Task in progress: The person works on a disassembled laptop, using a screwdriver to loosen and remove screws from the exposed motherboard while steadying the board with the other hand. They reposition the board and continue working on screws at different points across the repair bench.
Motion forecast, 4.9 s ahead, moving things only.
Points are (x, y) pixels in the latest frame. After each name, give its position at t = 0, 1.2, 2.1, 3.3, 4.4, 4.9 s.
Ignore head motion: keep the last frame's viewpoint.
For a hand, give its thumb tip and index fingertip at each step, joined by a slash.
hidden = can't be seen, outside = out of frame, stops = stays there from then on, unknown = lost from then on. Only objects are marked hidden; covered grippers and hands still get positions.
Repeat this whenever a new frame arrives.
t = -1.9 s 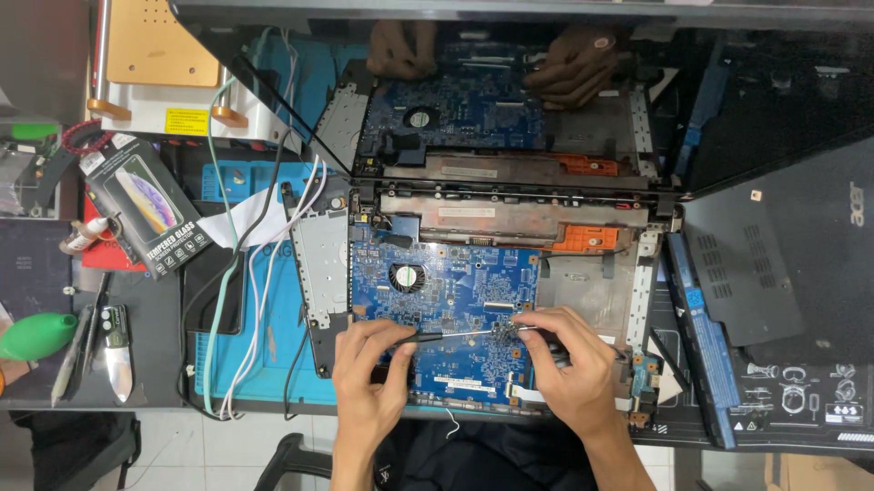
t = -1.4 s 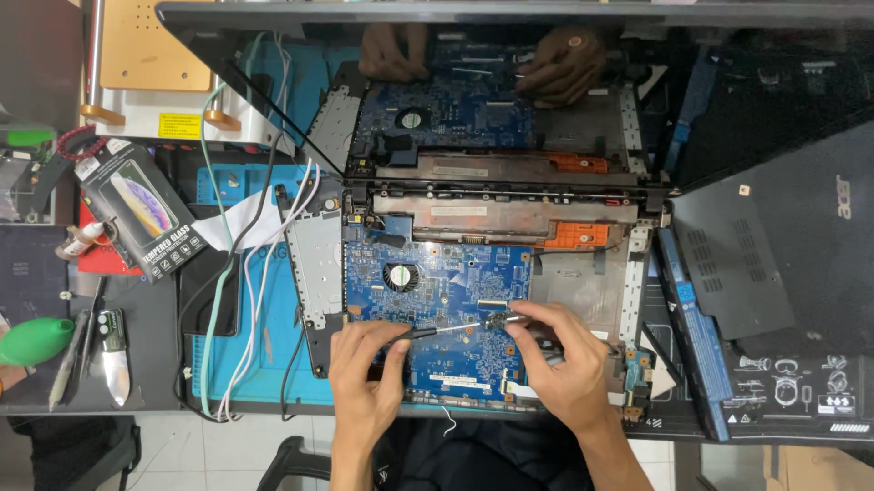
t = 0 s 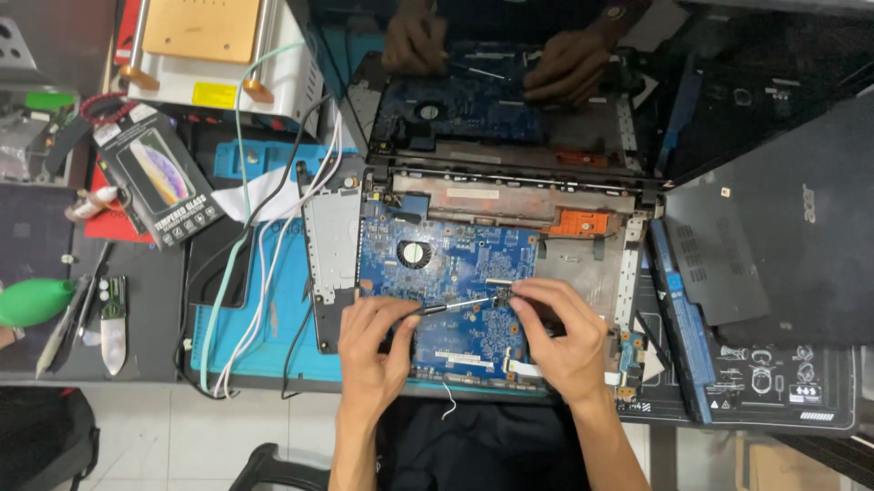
black-handled precision screwdriver: (447, 307) (447, 310) (447, 312) (445, 312) (279, 367) (270, 403)
left hand: (413, 318)/(413, 307) (411, 320)/(412, 308) (413, 318)/(414, 306) (409, 322)/(409, 307) (237, 400)/(227, 380) (239, 432)/(226, 422)
right hand: (516, 300)/(519, 285) (512, 307)/(517, 295) (543, 298)/(540, 294) (544, 294)/(542, 288) (477, 309)/(473, 279) (381, 350)/(367, 302)

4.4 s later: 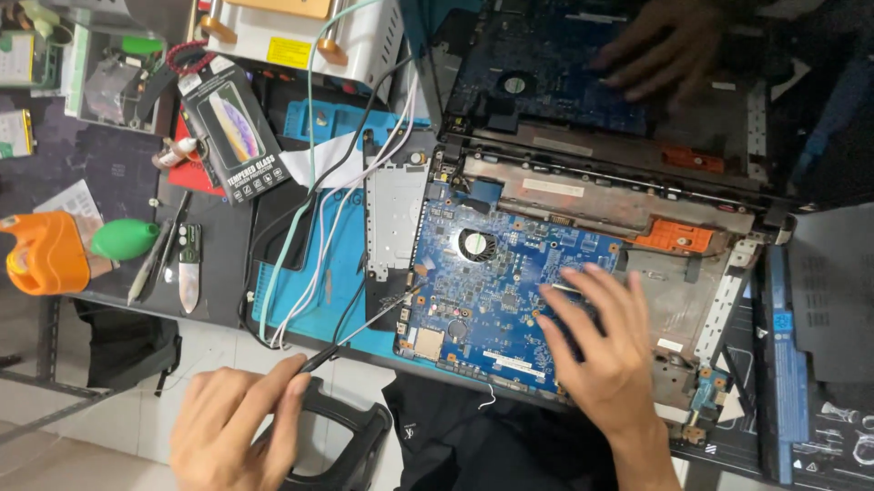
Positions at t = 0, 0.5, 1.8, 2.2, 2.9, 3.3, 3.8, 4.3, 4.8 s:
black-handled precision screwdriver: (337, 346) (324, 380) (362, 328) (420, 315) (499, 306) (503, 322) (490, 313) (496, 319) (494, 319)
left hand: (295, 372)/(288, 353) (294, 403)/(284, 392) (321, 353)/(315, 343) (376, 340)/(372, 319) (455, 318)/(452, 297) (459, 324)/(461, 311) (448, 315)/(447, 306) (455, 321)/(454, 313) (456, 323)/(465, 302)
right hand: (544, 318)/(546, 287) (436, 342)/(428, 291) (506, 326)/(519, 290) (581, 304)/(629, 257) (589, 299)/(637, 251) (604, 316)/(605, 301) (612, 315)/(608, 301) (587, 320)/(587, 299) (565, 332)/(579, 311)

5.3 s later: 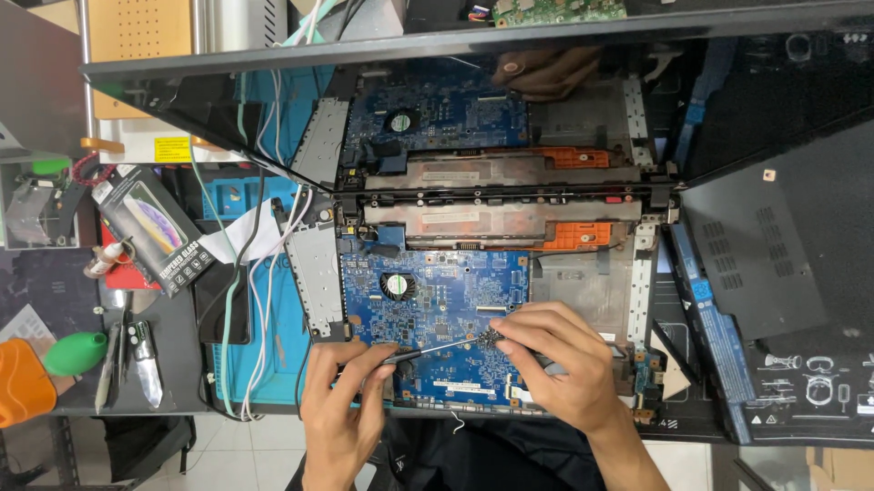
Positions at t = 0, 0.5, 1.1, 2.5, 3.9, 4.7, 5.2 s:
black-handled precision screwdriver: (422, 352) (425, 351) (423, 351) (424, 355) (445, 320) (487, 311) (494, 313)
left hand: (390, 363)/(387, 345) (391, 364)/(387, 346) (388, 365)/(385, 347) (393, 371)/(389, 351) (410, 354)/(411, 319) (434, 356)/(455, 311) (473, 354)/(456, 341)
right hand: (499, 342)/(498, 327) (504, 337)/(506, 330) (502, 337)/(502, 332) (526, 332)/(526, 326) (508, 316)/(520, 275) (497, 323)/(511, 275) (508, 323)/(521, 276)

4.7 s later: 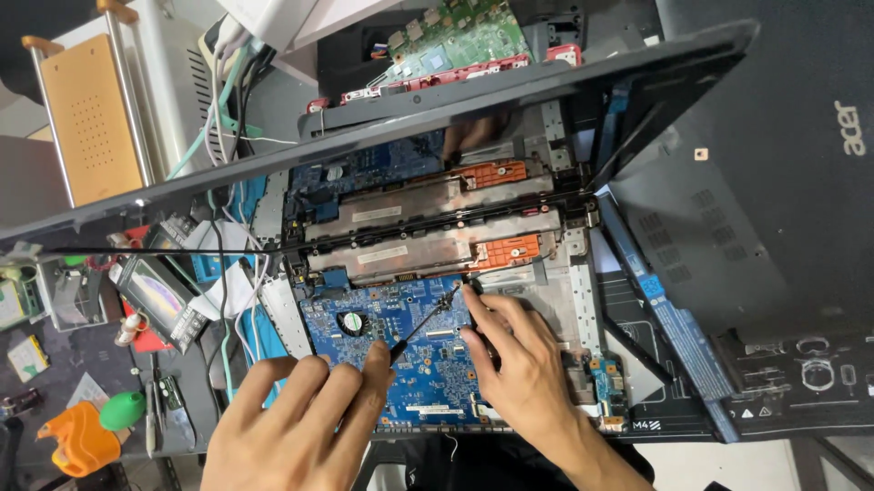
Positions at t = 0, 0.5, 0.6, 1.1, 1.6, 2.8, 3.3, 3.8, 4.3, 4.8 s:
black-handled precision screwdriver: (408, 340) (420, 339) (430, 337) (429, 330) (436, 331) (360, 333) (412, 328) (416, 324) (409, 319) (403, 323)
left hand: (358, 389)/(373, 345) (399, 382)/(383, 372) (404, 396)/(403, 361) (440, 377)/(396, 341) (440, 372)/(394, 351) (320, 366)/(313, 344) (384, 348)/(378, 338) (397, 346)/(389, 332) (384, 341)/(377, 334) (380, 345)/(373, 338)
right hand: (463, 337)/(466, 290) (470, 337)/(470, 291) (468, 334)/(470, 286) (465, 337)/(468, 289) (468, 340)/(471, 290) (470, 334)/(470, 288) (483, 324)/(488, 293) (483, 321)/(488, 289) (467, 290)/(471, 279) (479, 283)/(474, 273)

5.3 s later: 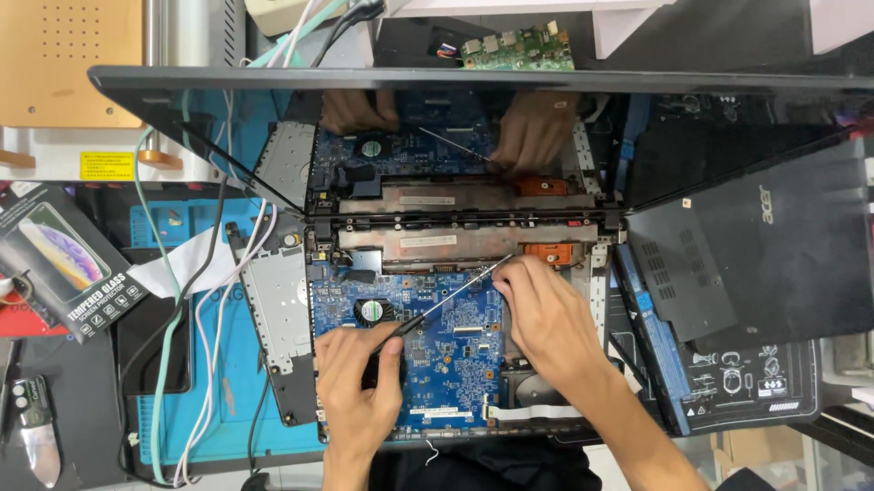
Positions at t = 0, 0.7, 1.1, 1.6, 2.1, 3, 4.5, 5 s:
black-handled precision screwdriver: (426, 315) (432, 335) (451, 323) (473, 318) (482, 321) (489, 306) (445, 304) (440, 308)
left hand: (397, 338)/(393, 329) (397, 360)/(396, 338) (417, 359)/(419, 327) (426, 365)/(442, 323) (434, 359)/(451, 325) (476, 356)/(460, 324) (418, 324)/(416, 319) (413, 325)/(413, 322)
right hand: (499, 284)/(504, 279) (496, 309)/(513, 283) (493, 314)/(509, 287) (493, 317)/(508, 283) (496, 319)/(511, 287) (497, 315)/(515, 284) (502, 306)/(512, 297) (504, 305)/(512, 281)

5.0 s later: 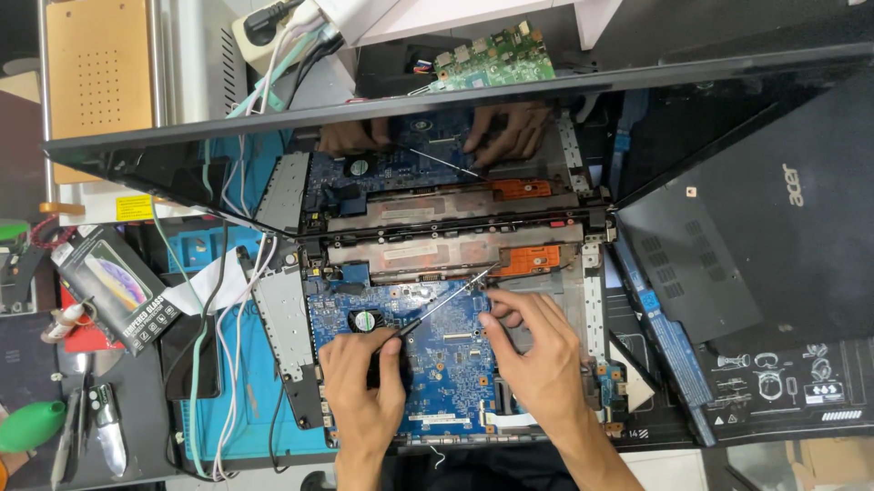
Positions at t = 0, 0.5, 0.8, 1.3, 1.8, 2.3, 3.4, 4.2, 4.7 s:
black-handled precision screwdriver: (419, 322) (420, 318) (419, 317) (415, 320) (415, 317) (412, 318) (400, 316) stops
left hand: (393, 340)/(392, 337) (390, 338)/(388, 335) (391, 339)/(386, 335) (386, 340)/(382, 336) (387, 338)/(383, 335) (385, 339)/(382, 334) (373, 338)/(372, 334) stops
right hand: (484, 317)/(490, 292) (486, 300)/(489, 285) (487, 286)/(495, 282) (494, 283)/(498, 277) (485, 293)/(493, 289) (506, 301)/(486, 282) (500, 299)/(475, 273) (478, 290)/(456, 233) (494, 294)/(479, 248)

